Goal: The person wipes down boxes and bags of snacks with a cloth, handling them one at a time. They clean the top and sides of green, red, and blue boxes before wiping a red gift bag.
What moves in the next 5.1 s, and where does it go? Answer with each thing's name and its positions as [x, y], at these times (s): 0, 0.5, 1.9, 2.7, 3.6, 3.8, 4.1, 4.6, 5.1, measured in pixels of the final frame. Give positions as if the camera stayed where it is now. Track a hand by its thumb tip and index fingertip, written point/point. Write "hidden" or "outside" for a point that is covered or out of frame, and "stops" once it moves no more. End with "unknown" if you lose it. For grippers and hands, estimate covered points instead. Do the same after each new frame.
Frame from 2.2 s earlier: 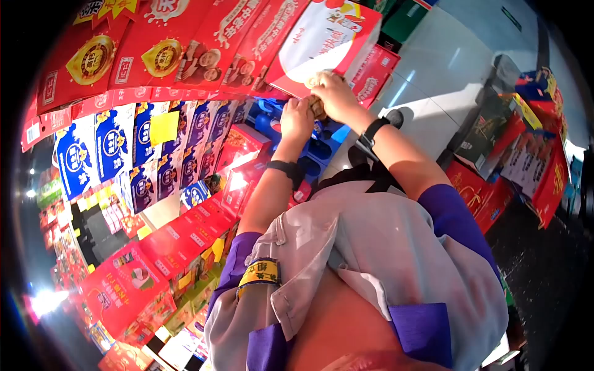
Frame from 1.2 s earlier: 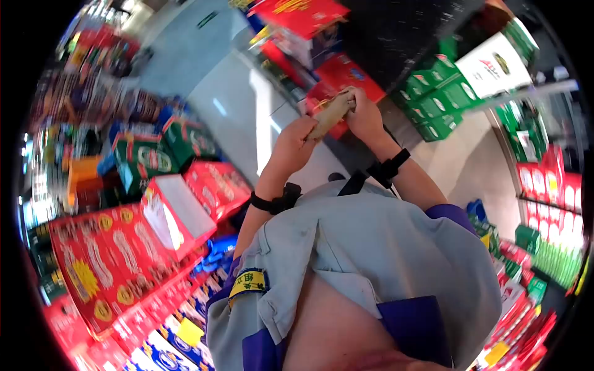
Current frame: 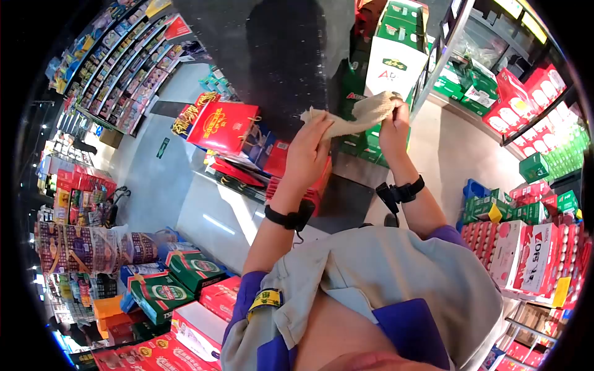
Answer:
beige cleaning cloth: [355, 119] [414, 70] [405, 85] [389, 89] [421, 71] [427, 57] [412, 70] [416, 55] [415, 44]
left hand: [326, 137]/[331, 118] [404, 64]/[396, 53] [407, 86]/[399, 69] [377, 93]/[365, 91] [422, 60]/[407, 54] [437, 67]/[437, 48] [424, 83]/[422, 72] [426, 68]/[425, 62] [428, 59]/[426, 49]
right hand: [385, 105]/[385, 101] [422, 63]/[422, 61] [410, 83]/[408, 80] [413, 91]/[404, 85] [418, 76]/[413, 67] [420, 50]/[417, 43] [410, 67]/[407, 61] [415, 51]/[407, 47] [408, 44]/[413, 32]

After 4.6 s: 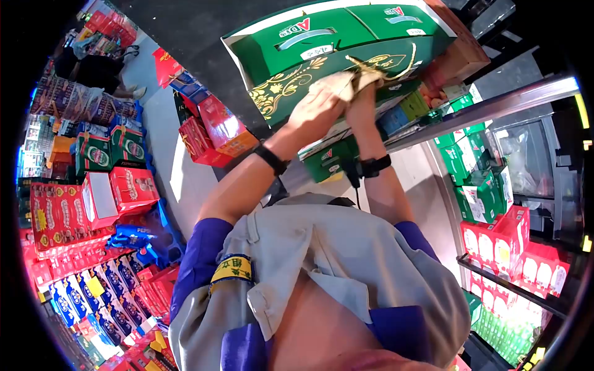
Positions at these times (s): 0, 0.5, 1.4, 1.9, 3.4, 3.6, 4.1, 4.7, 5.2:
beige cleaning cloth: [342, 84] [354, 68] [329, 91] [351, 80] [329, 38] [321, 37] [260, 46] [260, 50] [323, 67]
left hand: [333, 111]/[340, 101] [344, 98]/[354, 83] [317, 121]/[326, 104] [338, 108]/[348, 95] [332, 72]/[319, 50] [334, 65]/[316, 39] [306, 79]/[279, 72] [314, 83]/[294, 73] [318, 116]/[320, 101]
right hand: [346, 78]/[350, 67] [349, 63]/[389, 54] [330, 86]/[337, 76] [347, 73]/[354, 62] [359, 24]/[356, 17] [344, 17]/[338, 10] [275, 45]/[268, 45] [283, 56]/[267, 53] [321, 90]/[329, 71]

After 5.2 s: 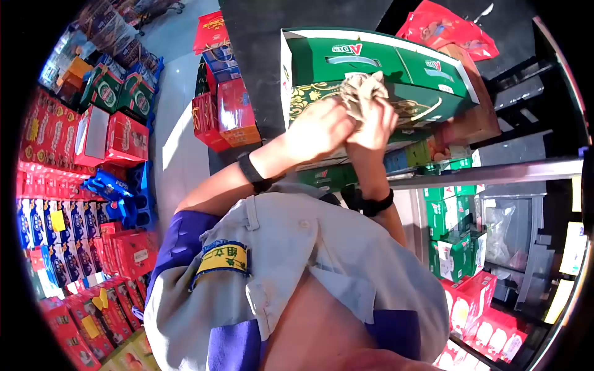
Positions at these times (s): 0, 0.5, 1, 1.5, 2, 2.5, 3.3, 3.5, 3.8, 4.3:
beige cleaning cloth: [362, 92] [326, 119] [294, 99] [284, 92] [283, 73] [290, 64] [289, 84] [286, 102] [307, 112] [323, 119]
left hand: [342, 132]/[350, 120] [311, 138]/[321, 125] [282, 85]/[282, 74] [290, 94]/[281, 70] [287, 71]/[278, 45] [285, 48]/[290, 37] [286, 76]/[292, 71] [285, 96]/[288, 92] [285, 116]/[288, 107] [300, 131]/[298, 125]
right hand: [351, 111]/[366, 97] [324, 135]/[334, 121] [285, 111]/[297, 105] [274, 108]/[282, 114] [275, 97]/[285, 94] [263, 90]/[288, 69] [263, 105]/[288, 80] [260, 121]/[285, 95] [299, 125]/[317, 108] [310, 114]/[331, 111]

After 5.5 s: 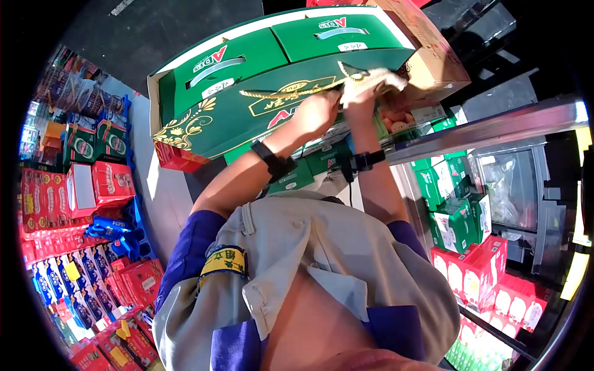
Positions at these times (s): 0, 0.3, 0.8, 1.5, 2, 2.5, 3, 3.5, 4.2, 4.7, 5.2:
beige cleaning cloth: [367, 85] [368, 82] [336, 39] [349, 36] [256, 75] [204, 141] [203, 150] [158, 127] [196, 141] [243, 166] [269, 157]
left hand: [336, 102]/[339, 95] [341, 107]/[343, 101] [332, 89]/[338, 66] [347, 77]/[354, 64] [282, 126]/[285, 109] [197, 156]/[189, 143] [188, 137]/[184, 129] [158, 116]/[149, 108] [201, 134]/[200, 132] [232, 166]/[229, 166] [252, 164]/[247, 162]
right hand: [343, 84]/[368, 65] [350, 80]/[371, 65] [339, 60]/[333, 50] [348, 34]/[355, 31] [258, 65]/[252, 52] [211, 143]/[198, 129] [206, 156]/[199, 149] [163, 158]/[158, 142] [195, 164]/[189, 157] [253, 174]/[249, 168] [280, 147]/[281, 147]

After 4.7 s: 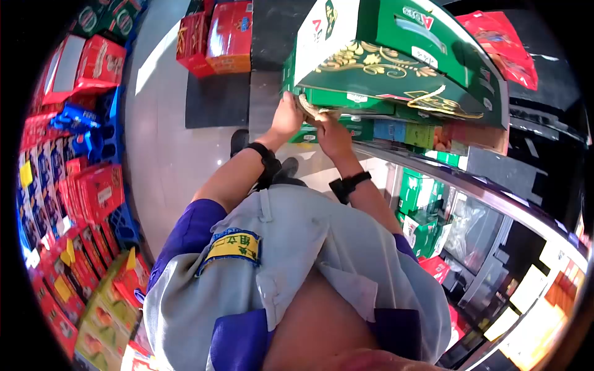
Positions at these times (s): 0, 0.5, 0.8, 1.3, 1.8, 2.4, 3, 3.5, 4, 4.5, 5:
beige cleaning cloth: [313, 109] [340, 114] [307, 113] [359, 122] [315, 116] [319, 112] [331, 112] [332, 107] [290, 98] [302, 81] [290, 81]
left hand: [299, 102]/[294, 100] [332, 116]/[328, 111] [302, 115]/[299, 114] [340, 133]/[342, 128] [303, 128]/[304, 124] [290, 123]/[293, 118] [304, 121]/[304, 114] [303, 93]/[306, 89] [296, 78]/[299, 67] [304, 77]/[304, 60] [304, 82]/[301, 63]
right hand: [321, 124]/[319, 115] [346, 108]/[344, 107] [320, 105]/[317, 103] [375, 114]/[380, 109] [323, 107]/[330, 106] [324, 109]/[335, 111] [334, 111]/[346, 113] [336, 111]/[354, 115] [291, 109]/[301, 106] [294, 110]/[303, 108] [282, 101]/[291, 89]

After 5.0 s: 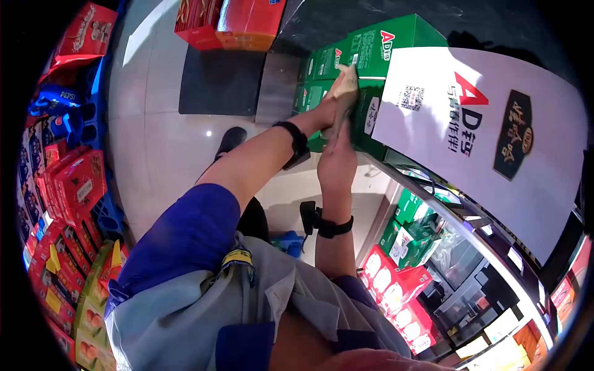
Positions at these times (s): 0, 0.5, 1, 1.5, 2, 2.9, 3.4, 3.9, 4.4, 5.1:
beige cleaning cloth: [343, 100] [366, 138] [300, 157] [235, 126] [237, 31] outside [255, 3] outside [243, 24] [235, 37]
left hand: [356, 103]/[356, 74] [376, 147]/[376, 123] [296, 141]/[291, 105] [188, 135]/[185, 119] [205, 55]/[211, 49] [235, 5]/outside [229, 36]/[235, 25] [238, 29]/[226, 35] [225, 51]/[220, 51] [217, 43]/[221, 42]
right hand: [333, 134]/[347, 118] [363, 171]/[372, 161] [312, 180]/[314, 176] [281, 122]/[289, 118] [256, 16]/[264, 17] outside [243, 25]/[251, 9] [228, 4]/outside [235, 38]/[240, 27] [234, 38]/[242, 34]

